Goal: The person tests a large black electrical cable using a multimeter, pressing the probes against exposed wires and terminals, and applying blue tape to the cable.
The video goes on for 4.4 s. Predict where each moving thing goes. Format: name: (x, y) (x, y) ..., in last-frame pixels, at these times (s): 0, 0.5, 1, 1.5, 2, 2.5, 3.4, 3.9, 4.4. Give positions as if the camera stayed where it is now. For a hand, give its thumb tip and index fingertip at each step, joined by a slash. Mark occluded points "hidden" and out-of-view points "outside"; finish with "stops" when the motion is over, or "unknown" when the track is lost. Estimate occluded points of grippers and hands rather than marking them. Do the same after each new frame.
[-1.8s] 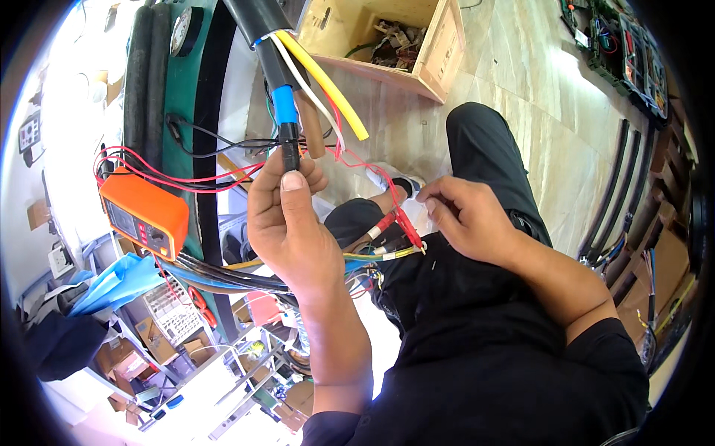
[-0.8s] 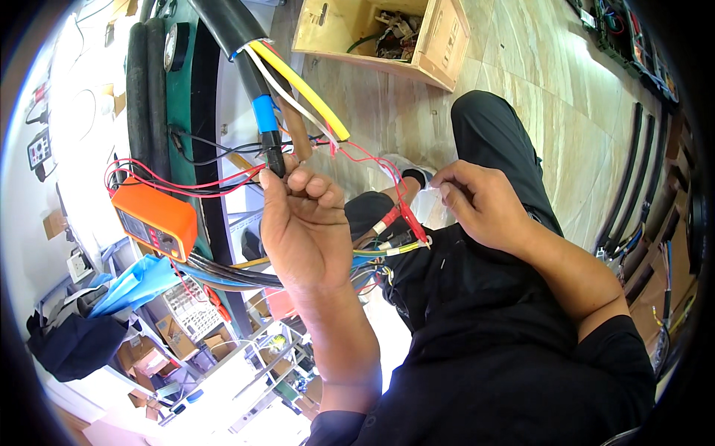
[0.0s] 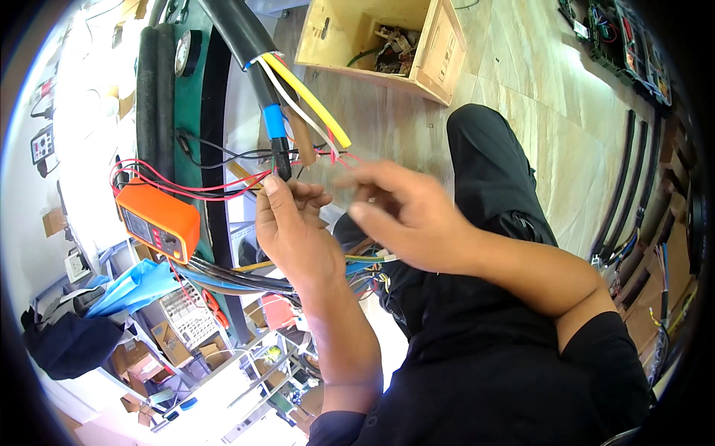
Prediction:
left hand: (264, 182)/(293, 184) (270, 170)/(282, 168) (276, 166)/(287, 167) (279, 167)/(291, 171) (280, 165)/(291, 168) (280, 165)/(293, 165) stops
right hand: (357, 208)/(348, 186) (289, 167)/(295, 170) (294, 163)/(298, 166) (296, 164)/(301, 168) (300, 166)/(304, 162) (300, 164)/(308, 160) (302, 162)/(309, 156) stops

